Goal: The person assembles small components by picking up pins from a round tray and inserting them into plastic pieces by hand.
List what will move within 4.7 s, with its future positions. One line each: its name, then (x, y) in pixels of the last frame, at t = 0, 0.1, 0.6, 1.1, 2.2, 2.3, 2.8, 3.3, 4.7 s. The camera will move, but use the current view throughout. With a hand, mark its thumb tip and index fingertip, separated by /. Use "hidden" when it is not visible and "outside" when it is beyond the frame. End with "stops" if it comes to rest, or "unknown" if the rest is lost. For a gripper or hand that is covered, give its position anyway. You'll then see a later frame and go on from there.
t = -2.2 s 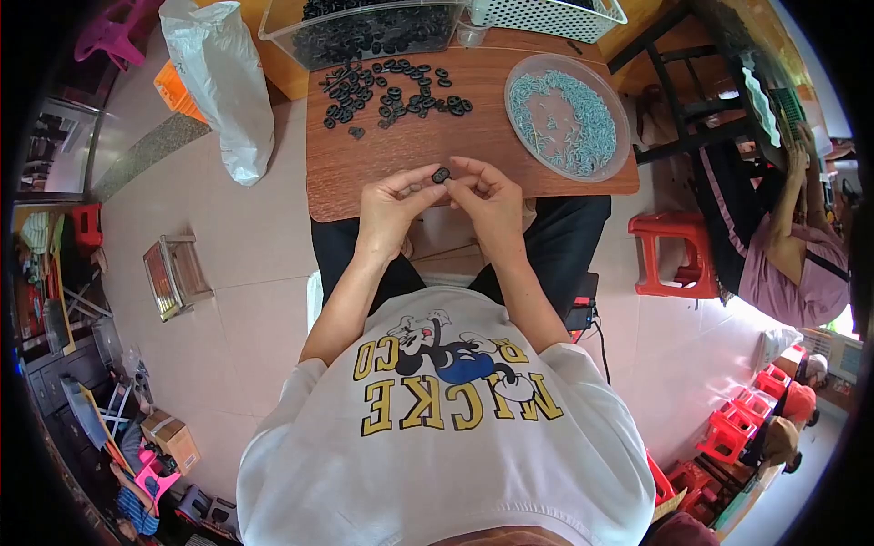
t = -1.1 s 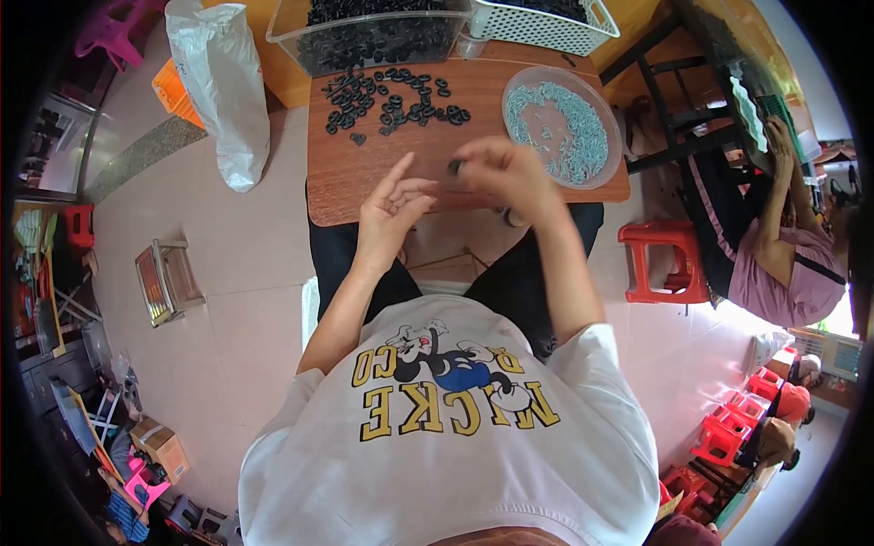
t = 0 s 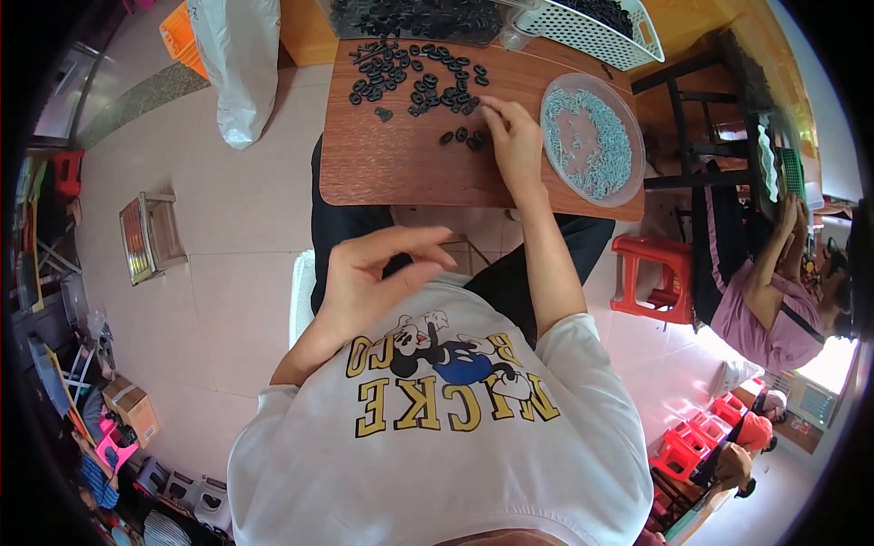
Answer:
small black plastic insert: hidden hidden (493, 124) (527, 254) (557, 232) (561, 232) (566, 198) (524, 194) (517, 206)
tiny light-blue metal pin: hidden hidden hidden hidden hidden hidden (533, 177) (516, 191) hidden
left hand: (438, 277)/(449, 240) (421, 246)/(428, 218) (423, 195)/(433, 178) (565, 124)/(564, 119) (559, 125)/(564, 121) (561, 126)/(565, 122) (525, 167)/(530, 168) (502, 185)/(505, 173) (498, 201)/(501, 176)
right hand: (487, 115)/(485, 102) (488, 100)/(486, 88) (502, 130)/(504, 123) (535, 255)/(531, 250) (562, 237)/(563, 225) (566, 237)/(567, 226) (571, 206)/(572, 186) (526, 205)/(528, 187) (518, 218)/(522, 202)

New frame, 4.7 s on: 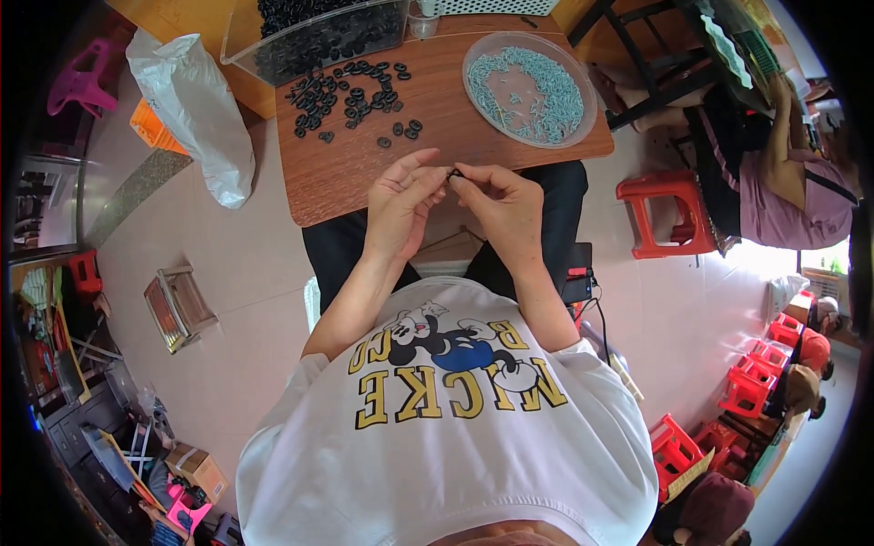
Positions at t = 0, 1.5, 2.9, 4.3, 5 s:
small black plastic insert: (455, 173) (450, 186) (439, 191) (431, 193) (439, 188)
left hand: (434, 174)/(433, 152) (433, 186)/(436, 168) (425, 191)/(422, 165) (418, 192)/(417, 171) (388, 148)/(380, 131)
right hand: (459, 184)/(460, 167) (455, 196)/(455, 182) (443, 197)/(442, 191) (432, 200)/(431, 194) (443, 194)/(444, 185)

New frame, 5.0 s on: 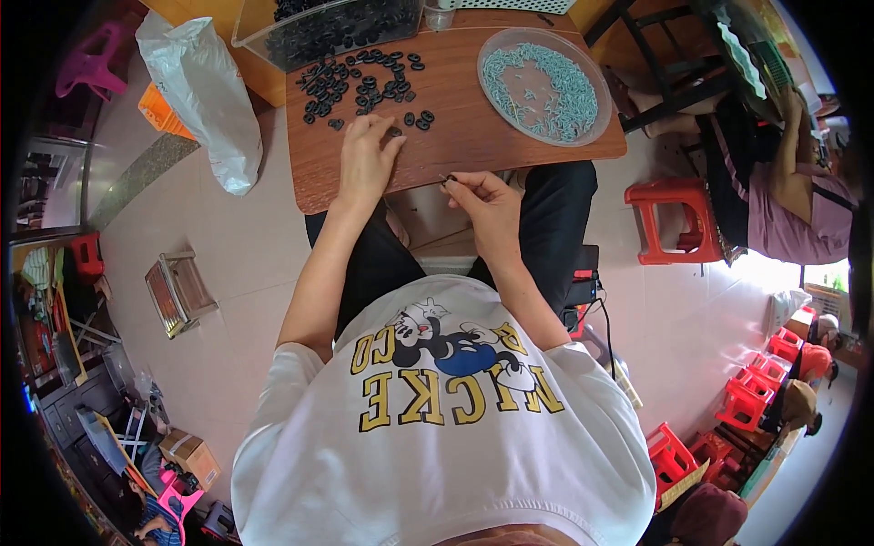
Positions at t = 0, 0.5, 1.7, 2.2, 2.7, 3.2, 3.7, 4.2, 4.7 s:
black oval plastic shell: (395, 132) (386, 142) (420, 160) (425, 167) (424, 173) (426, 177) (422, 168) hidden hidden
small black plastic insert: (448, 180) (435, 164) (430, 171) (425, 175) hidden hidden hidden hidden hidden
left hand: (398, 138)/(390, 121) (379, 136)/(383, 131) (416, 166)/(419, 146) (416, 173)/(421, 158) (424, 192)/(422, 164) (423, 192)/(423, 168) (416, 184)/(418, 162) (386, 184)/(392, 172) (386, 190)/(392, 178)
right hand: (452, 186)/(453, 178) (440, 168)/(439, 158) (436, 172)/(437, 166) (432, 178)/(432, 152) (433, 185)/(429, 158) (435, 185)/(432, 165) (434, 175)/(428, 158) (441, 64)/(438, 60) (414, 100)/(422, 95)

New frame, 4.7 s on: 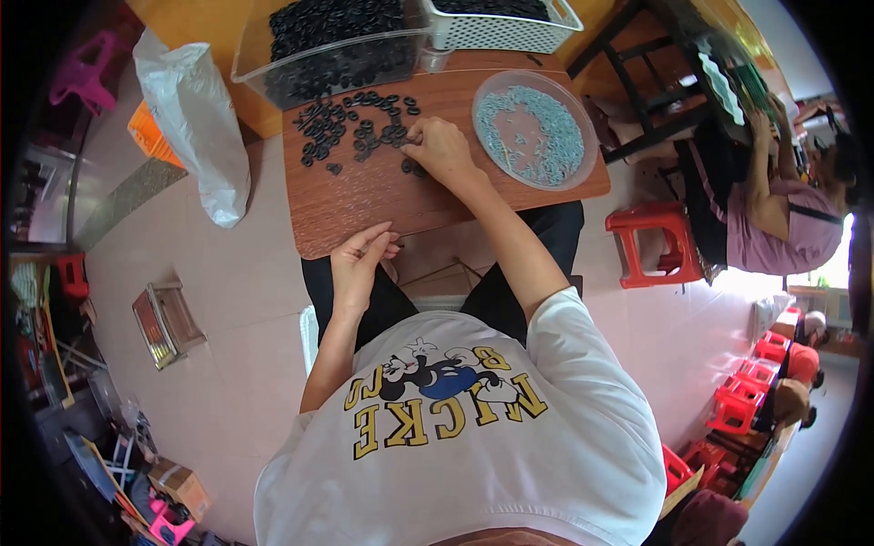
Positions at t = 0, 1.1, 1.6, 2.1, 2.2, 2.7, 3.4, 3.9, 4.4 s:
small black plastic insert: (407, 141) (470, 239) (465, 243) (461, 244) (462, 244) (464, 243) (446, 184) (439, 176) (432, 168)
tiny light-blue metal pin: hidden hidden hidden hidden (511, 117) (508, 119) (439, 178) (368, 198) (380, 207)
left hand: (385, 235)/(390, 223) (499, 132)/(496, 131) (507, 122)/(509, 123) (508, 118)/(507, 117) (507, 118)/(508, 117) (503, 110)/(504, 113) (434, 177)/(437, 174) (357, 201)/(360, 194) (371, 209)/(368, 199)
right hand: (410, 144)/(417, 138) (475, 241)/(466, 234) (469, 244)/(461, 232) (465, 245)/(458, 236) unknown

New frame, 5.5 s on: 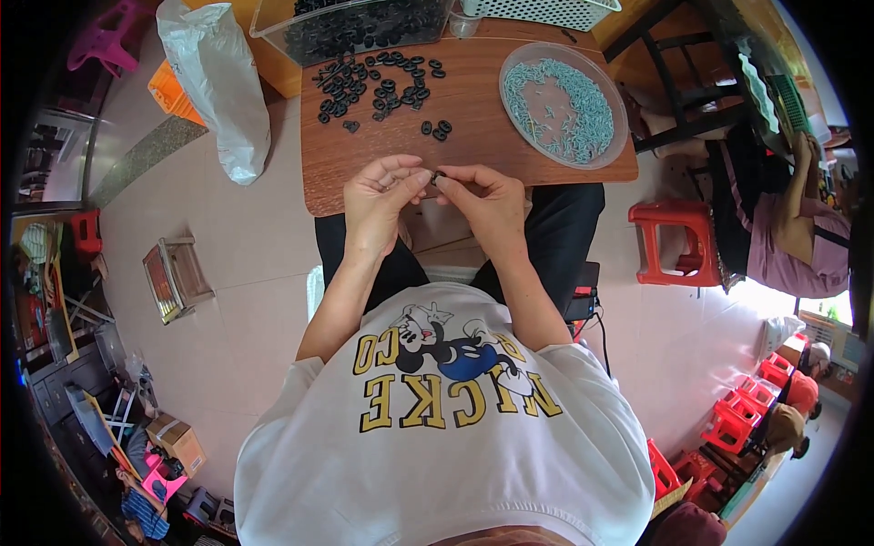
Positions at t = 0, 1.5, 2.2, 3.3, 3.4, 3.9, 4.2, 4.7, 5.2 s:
black oval plastic shell: (426, 128) (426, 164) (427, 173) (435, 186) (435, 186) (439, 186) (438, 189) (435, 195) outside
left hand: (421, 176)/(417, 160) (410, 163)/(422, 155) (419, 183)/(424, 165) (433, 200)/(434, 177) (433, 200)/(433, 177) (431, 202)/(435, 177) (430, 202)/(433, 179) (426, 206)/(428, 185) (399, 193)/(394, 162)
right hand: (443, 183)/(441, 170) (455, 181)/(452, 171) (446, 188)/(443, 179) (448, 190)/(446, 179) (448, 190)/(445, 177) (445, 197)/(443, 171) (445, 200)/(442, 175) (442, 201)/(439, 182) (526, 28)/(541, 7)

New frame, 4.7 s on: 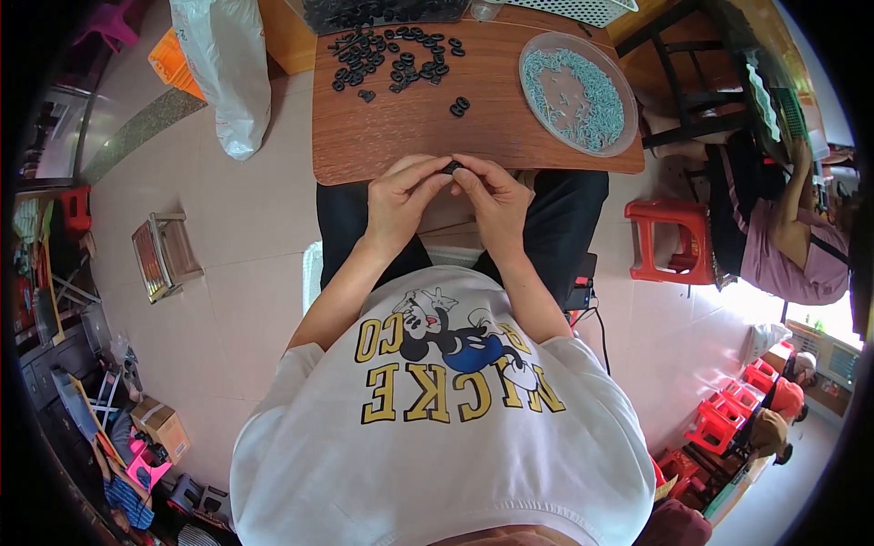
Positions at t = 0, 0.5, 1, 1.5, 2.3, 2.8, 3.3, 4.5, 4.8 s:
black oval plastic shell: (452, 168) outside hidden hidden hidden hidden hidden hidden hidden
small black plastic insert: hidden hidden hidden hidden hidden (492, 99) (497, 134) (468, 154) (468, 156)
left hand: (442, 179)/(445, 158) (414, 165)/(409, 135) (398, 171)/(405, 157) (395, 170)/(404, 161) (411, 83)/(411, 78) (408, 82)/(409, 78) (423, 85)/(421, 75) (446, 155)/(448, 142) (445, 154)/(447, 142)
right hand: (458, 175)/(456, 156) (556, 14)/outside (439, 87)/(441, 80) (447, 79)/(445, 72) (445, 88)/(446, 79) (498, 105)/(506, 101) (499, 142)/(499, 132) (474, 161)/(473, 150) (473, 163)/(471, 153)

